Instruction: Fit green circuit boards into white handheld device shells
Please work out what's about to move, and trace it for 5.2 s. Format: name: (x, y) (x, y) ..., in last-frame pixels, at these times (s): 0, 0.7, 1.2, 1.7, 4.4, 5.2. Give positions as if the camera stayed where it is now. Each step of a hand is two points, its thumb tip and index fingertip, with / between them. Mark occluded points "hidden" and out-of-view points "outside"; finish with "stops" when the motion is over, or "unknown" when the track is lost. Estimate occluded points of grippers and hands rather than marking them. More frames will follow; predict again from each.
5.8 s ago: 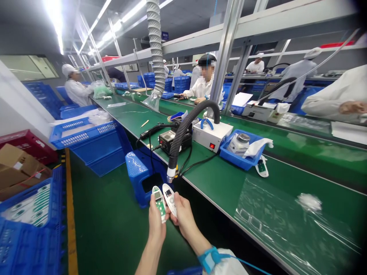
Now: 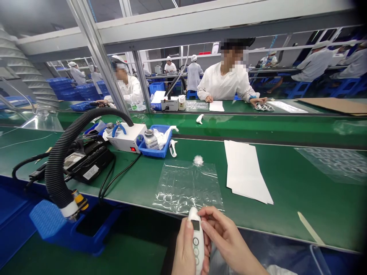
white handheld device shell with display window: (196, 240) (193, 240) (185, 235) (184, 236) (208, 186) (219, 127)
right hand: (201, 220)/(197, 219) (199, 225)/(200, 236) (189, 248)/(184, 248) (190, 247)/(184, 243) (217, 168)/(215, 173) (257, 144)/(254, 145)

